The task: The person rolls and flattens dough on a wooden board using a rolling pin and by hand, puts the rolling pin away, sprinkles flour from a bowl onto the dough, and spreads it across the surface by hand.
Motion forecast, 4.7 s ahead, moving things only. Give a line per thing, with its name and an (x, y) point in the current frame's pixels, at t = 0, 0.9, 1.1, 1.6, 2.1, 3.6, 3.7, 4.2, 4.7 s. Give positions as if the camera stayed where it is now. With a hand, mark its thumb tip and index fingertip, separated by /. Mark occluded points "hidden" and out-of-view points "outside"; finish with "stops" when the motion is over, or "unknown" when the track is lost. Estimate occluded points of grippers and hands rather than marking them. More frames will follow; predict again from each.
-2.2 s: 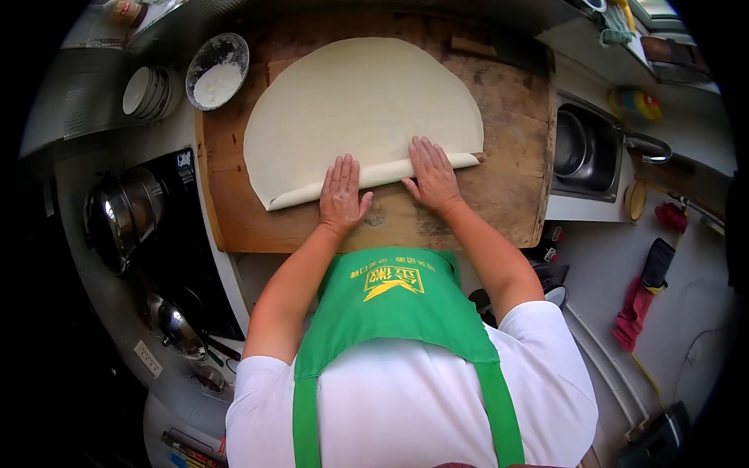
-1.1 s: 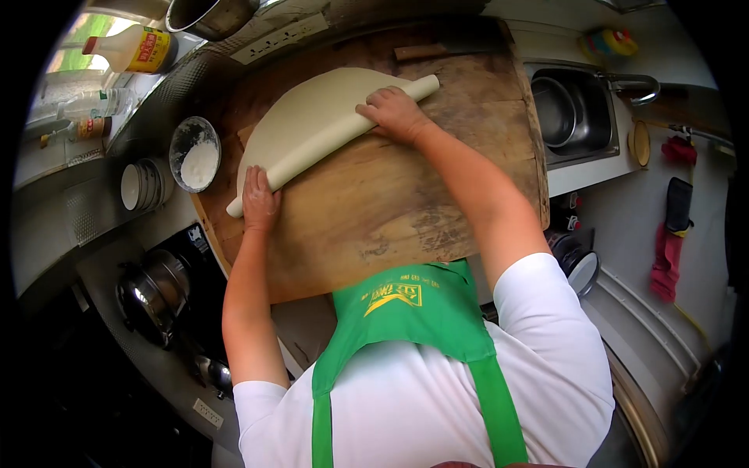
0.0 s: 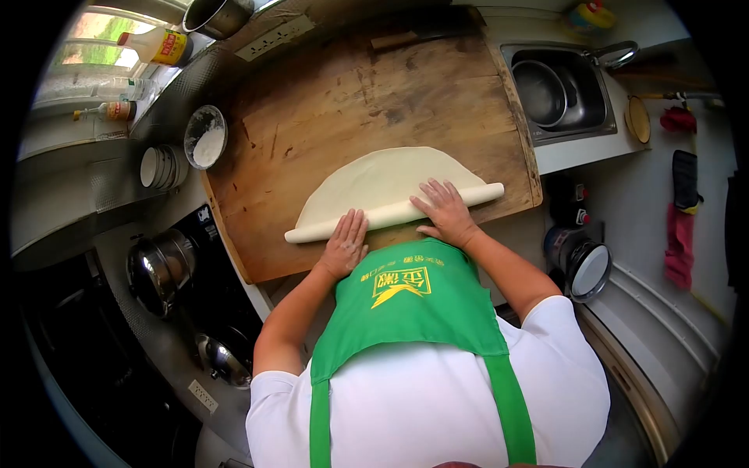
pale dough sheet: (392, 192) (371, 157) (371, 150) (366, 125) (361, 107) (406, 205) (406, 200) (399, 165) (386, 130)
left hand: (366, 248)/(364, 218) (346, 146)/(342, 127) (330, 133)/(321, 117) (296, 118)/(293, 109) (300, 106)/(299, 96) (330, 217)/(324, 219) (335, 211)/(326, 200) (326, 145)/(316, 136) (350, 106)/(345, 93)
right hand: (423, 226)/(414, 198) (377, 144)/(378, 125) (384, 120)/(389, 104) (410, 78)/(419, 76) (404, 78)/(414, 80) (455, 183)/(463, 180) (454, 192)/(460, 176) (437, 120)/(446, 102) (411, 85)/(418, 80)

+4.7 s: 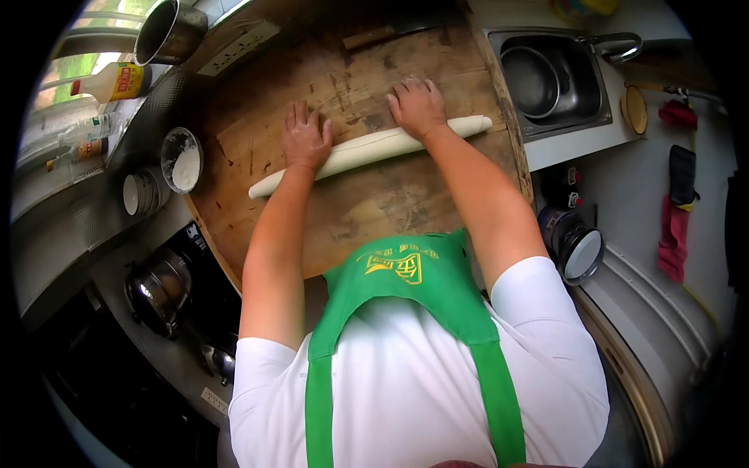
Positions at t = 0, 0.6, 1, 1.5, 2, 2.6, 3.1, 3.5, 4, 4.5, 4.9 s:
pale dough sheet: (367, 149) (357, 130) (357, 119) (327, 140) (251, 190) (295, 138) (224, 132) (217, 160) (305, 211) (345, 221) (349, 220)
metal bowl of flour: (181, 160) (181, 160) (181, 160) (181, 160) (182, 167) (181, 239) (230, 254) (230, 274) (219, 280) (198, 184) (188, 169)
left hand: (328, 125)/(321, 110) (336, 114)/(322, 93) (299, 118)/(295, 107) (298, 166)/(281, 158) (182, 194)/(192, 192) (198, 262)/(203, 254) (241, 278)/(243, 270) (245, 296)/(246, 290) (232, 295)/(235, 285) (206, 204)/(214, 195) (190, 199)/(199, 199)
right hand: (392, 98)/(399, 90) (371, 94)/(377, 79) (407, 88)/(417, 83) (401, 133)/(389, 106) (261, 196)/(234, 193) (325, 148)/(304, 121) (238, 139)/(216, 122) (230, 169)/(208, 161) (332, 211)/(301, 207) (377, 229)/(346, 212) (380, 227)/(348, 209)

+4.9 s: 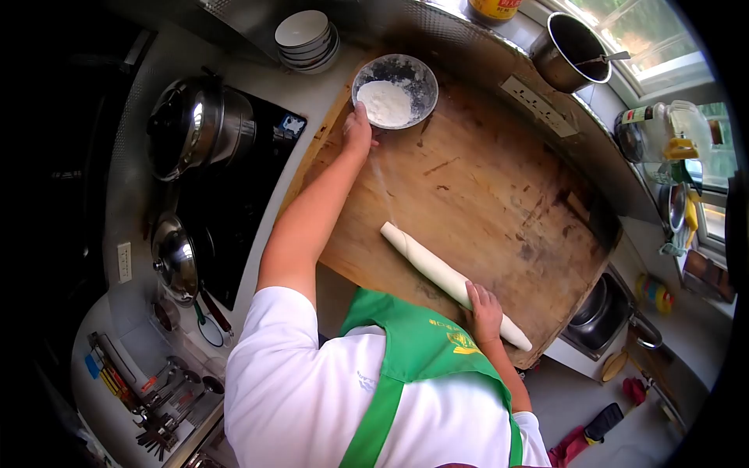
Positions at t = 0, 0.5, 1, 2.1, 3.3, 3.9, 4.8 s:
pale dough sheet: (456, 284) (457, 298) (464, 307) (407, 227) (438, 250) (455, 303) (501, 251)
left hand: (359, 110)/(356, 115) (437, 208)/(449, 176) (370, 208)/(353, 171) (339, 205)/(330, 182) (382, 224)/(369, 215) (431, 289)/(441, 265) (468, 184)/(469, 167)
right hand: (467, 307)/(471, 281) (474, 322)/(476, 297) (477, 327)/(479, 304) (438, 247)/(448, 220) (490, 263)/(499, 264) (469, 316)/(485, 304) (549, 258)/(557, 252)

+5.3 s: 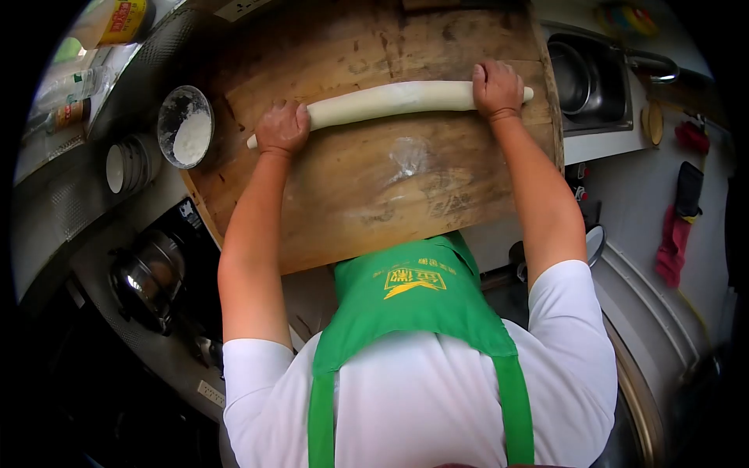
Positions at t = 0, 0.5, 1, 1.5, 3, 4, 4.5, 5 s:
pale dough sheet: (391, 99) (323, 189) (381, 160) (406, 195) (400, 176) (382, 137) (338, 63) (343, 103)
left hand: (305, 106)/(297, 109) (239, 219)/(240, 222) (303, 191)/(302, 197) (333, 217)/(324, 214) (396, 185)/(386, 164) (341, 92)/(331, 100) (316, 52)/(309, 26) (369, 197)/(354, 162)
right hand: (469, 69)/(474, 68) (344, 186)/(365, 166) (449, 134)/(458, 131) (477, 169)/(481, 166) (417, 157)/(423, 151) (407, 172)/(393, 150) (360, 104)/(354, 91) (424, 177)/(426, 148)

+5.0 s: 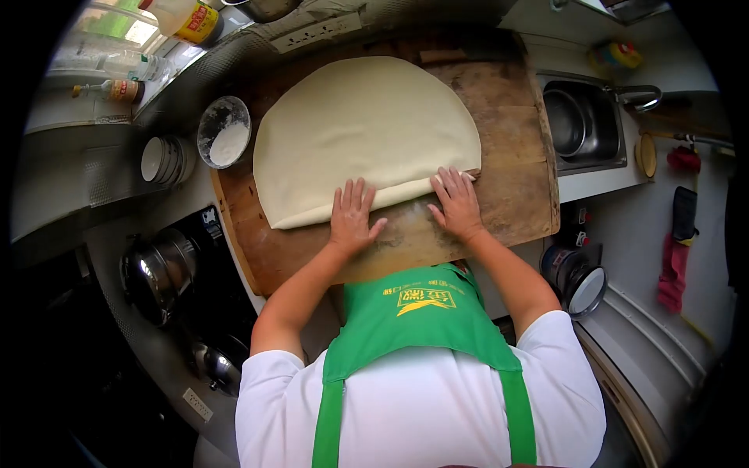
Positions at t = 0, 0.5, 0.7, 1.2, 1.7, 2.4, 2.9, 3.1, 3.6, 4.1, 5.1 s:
pale dough sheet: (366, 138) (370, 147) (368, 158) stops
thick tapered wooden rolling pin: (380, 198) (386, 226) (393, 255) (407, 293) (546, 270) (703, 176) (673, 102) stops
left hand: (382, 220)/(371, 188) (361, 230)/(343, 206) (367, 278)/(357, 259) (387, 279)/(385, 267) (436, 270)/(428, 272) (415, 212)/(412, 217) (458, 229)/(452, 234) (461, 222)/(455, 227) (473, 224)/(469, 233) (471, 225)/(465, 231) (468, 214)/(463, 220)
right hand: (431, 205)/(434, 179) (446, 216)/(457, 187) (469, 249)/(471, 229) (474, 300)/(476, 286) (521, 285)/(516, 275) (697, 159)/(694, 163) (667, 96)/(667, 106) (664, 99)/(665, 103) (675, 114)/(677, 118) (674, 106)/(675, 113) (693, 118)/(695, 122)

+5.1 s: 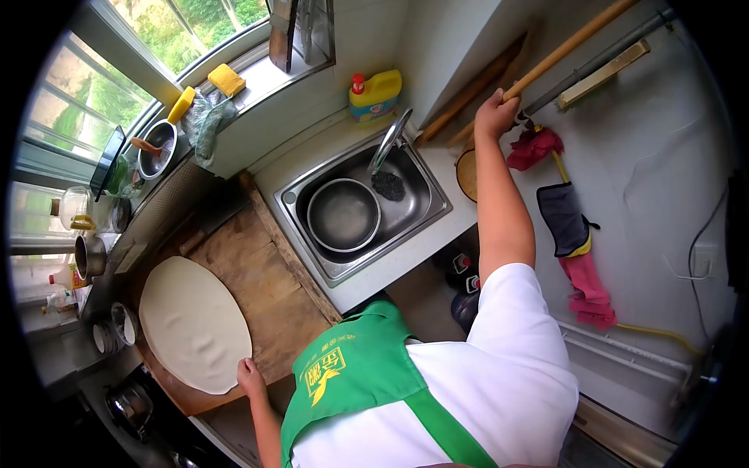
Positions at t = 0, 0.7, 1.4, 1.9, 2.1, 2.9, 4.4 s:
pale dough sheet: (194, 324) (198, 331) (193, 326) (192, 328) (193, 329) (181, 337) (182, 339)
long thin wooden rolling pin: (542, 68) (284, 169) (232, 320) (240, 306) (241, 302) (175, 316) (175, 316)
left hand: (247, 357)/(250, 360) (214, 351)/(195, 344) (195, 363)/(176, 360) (182, 325)/(163, 318) (193, 331)/(176, 319) (182, 370)/(167, 360) (179, 371)/(164, 364)
right hand: (501, 90)/(513, 90) (313, 287)/(317, 271) (309, 360)/(302, 348) (307, 343)/(305, 332) (306, 345)/(307, 330) (162, 338)/(150, 316) (142, 331)/(145, 332)

